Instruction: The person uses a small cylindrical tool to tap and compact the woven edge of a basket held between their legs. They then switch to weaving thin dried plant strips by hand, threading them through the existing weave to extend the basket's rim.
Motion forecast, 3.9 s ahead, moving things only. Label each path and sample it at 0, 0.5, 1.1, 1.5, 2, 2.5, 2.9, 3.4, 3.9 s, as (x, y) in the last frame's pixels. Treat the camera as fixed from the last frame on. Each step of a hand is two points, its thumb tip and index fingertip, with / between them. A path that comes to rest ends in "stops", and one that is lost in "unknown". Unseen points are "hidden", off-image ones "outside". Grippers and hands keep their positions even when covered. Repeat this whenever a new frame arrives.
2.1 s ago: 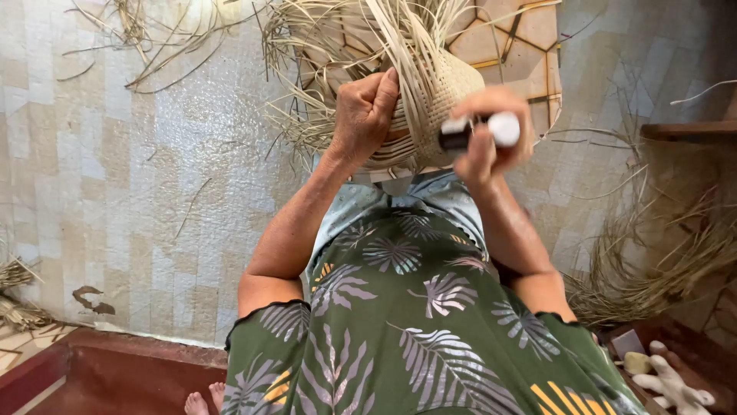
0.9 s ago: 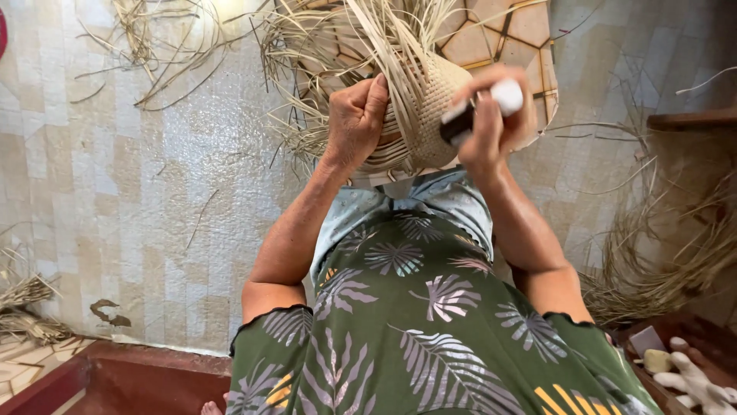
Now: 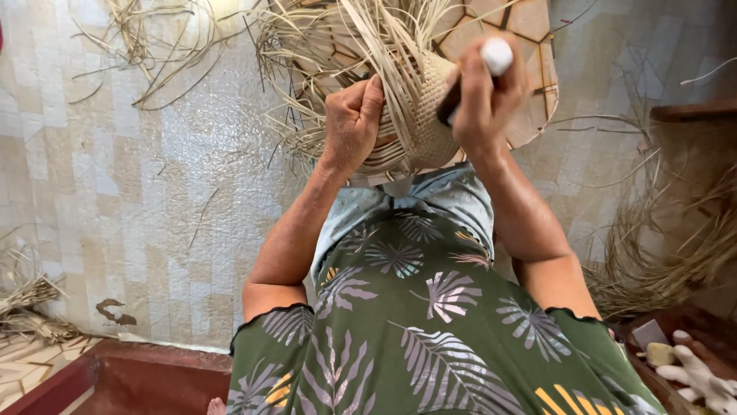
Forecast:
small brown glass bottle with white cap: (470, 84) (481, 98) (487, 94) (498, 93) (485, 54) (447, 31) (456, 36) (487, 67) (468, 80)
right hand: (476, 53)/(464, 57) (492, 73)/(477, 72) (498, 65)/(485, 66) (514, 67)/(497, 67) (497, 10)/(484, 26) outside outside/(449, 13) (453, 75)/(467, 69) (441, 84)/(458, 78)

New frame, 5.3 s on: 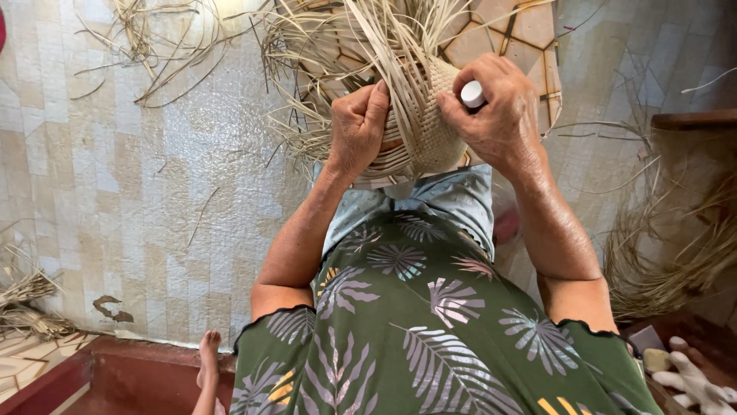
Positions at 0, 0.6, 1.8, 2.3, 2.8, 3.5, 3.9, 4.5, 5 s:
small brown glass bottle with white cap: (473, 98) (463, 108) (466, 131) (458, 135) (453, 153) (486, 147) (480, 125) (472, 106) (464, 149)
right hand: (441, 91)/(464, 97) (439, 103)/(457, 103) (435, 120)/(456, 124) (431, 123)/(450, 126) (425, 140)/(443, 140) (509, 129)/(490, 128) (513, 114)/(481, 105) (505, 86)/(473, 82) (487, 151)/(457, 132)

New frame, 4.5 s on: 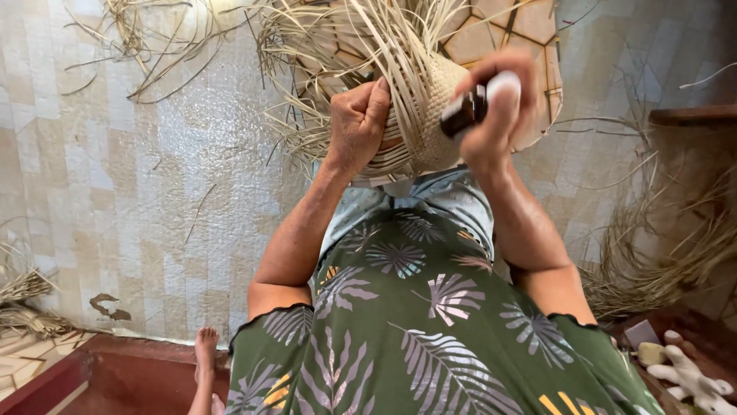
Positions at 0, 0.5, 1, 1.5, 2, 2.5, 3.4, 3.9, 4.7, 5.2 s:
small brown glass bottle with white cap: (477, 106) (468, 150) (458, 176) (498, 155) (472, 171) (502, 158) (460, 123) (452, 148) (461, 201) (474, 193)
partly woven straw basket with loose strips: (417, 110) (418, 112) (417, 111) (418, 118) (421, 112) (419, 121) (418, 120) (417, 123) stops
left hand: (385, 83)/(378, 116) (384, 85)/(373, 119) (381, 84)/(370, 120) (359, 163)/(361, 94) (360, 119)/(370, 96) (318, 161)/(348, 89) (382, 106)/(374, 133) stops
right hand: (511, 86)/(478, 80) (493, 153)/(461, 132) (473, 197)/(452, 161) (505, 119)/(493, 118) (476, 129)/(470, 143) (529, 100)/(504, 127) (487, 107)/(453, 97) (473, 146)/(441, 128) (483, 219)/(466, 185) (496, 205)/(478, 177)

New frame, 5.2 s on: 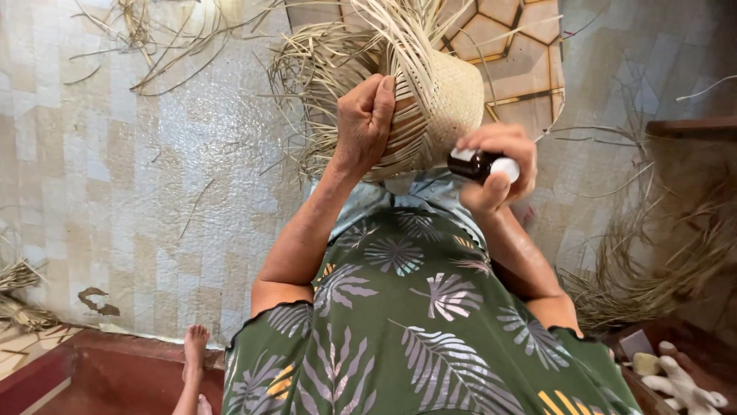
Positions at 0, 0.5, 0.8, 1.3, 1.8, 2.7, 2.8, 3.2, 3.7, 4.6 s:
small brown glass bottle with white cap: (481, 165) (487, 131) (476, 98) (488, 103) (489, 109) (492, 60) (508, 94) (472, 37) (469, 27) (486, 120)
right hand: (503, 175)/(485, 151) (520, 130)/(484, 114) (500, 81)/(473, 75) (516, 90)/(484, 80) (516, 94)/(489, 87) (523, 22)/(490, 30) (547, 70)/(513, 70) outside/(475, 0) outside (511, 117)/(481, 104)

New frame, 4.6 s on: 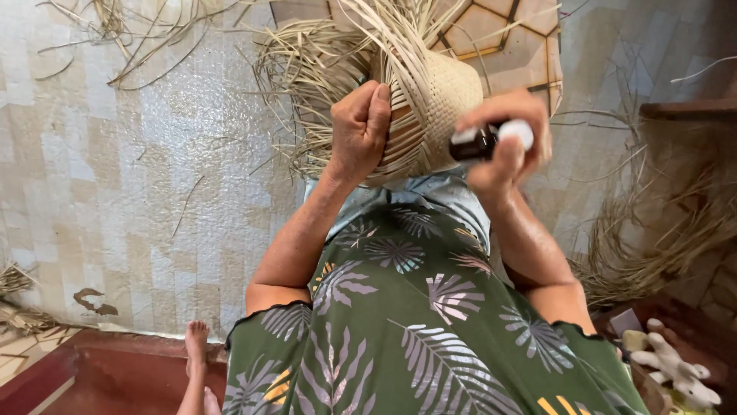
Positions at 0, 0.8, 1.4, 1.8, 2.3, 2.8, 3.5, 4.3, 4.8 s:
small brown glass bottle with white cap: (488, 141) (472, 160) (473, 195) (467, 164) (477, 137) (472, 127) (484, 162) (490, 154) (507, 157)
right hand: (515, 141)/(483, 122) (501, 170)/(472, 140) (487, 225)/(471, 178) (492, 176)/(468, 143) (511, 132)/(471, 109) (504, 116)/(465, 96) (512, 181)/(479, 145) (516, 153)/(486, 133) (541, 161)/(501, 139)

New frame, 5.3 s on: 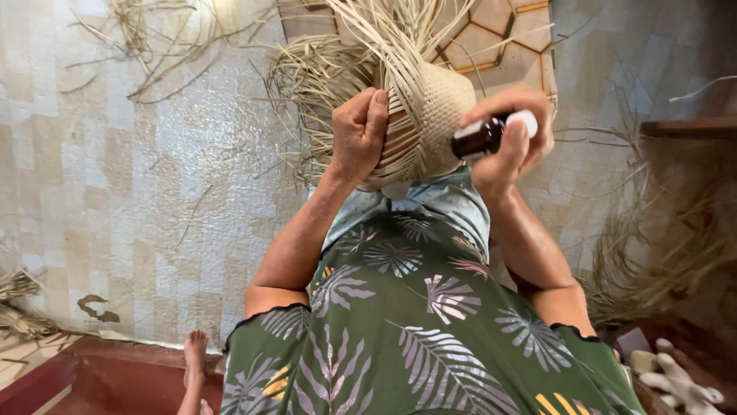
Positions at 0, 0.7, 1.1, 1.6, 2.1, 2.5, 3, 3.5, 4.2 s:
small brown glass bottle with white cap: (491, 135) (492, 114) (496, 91) (487, 57) (462, 48) (451, 57) (468, 75) (473, 137) (458, 133)
right hand: (521, 126)/(494, 114) (523, 94)/(495, 89) (527, 50)/(497, 64) (526, 9)/(484, 31) outside/(465, 14) (470, 11)/(447, 29) (489, 32)/(469, 45) (489, 124)/(460, 121) (478, 132)/(449, 112)

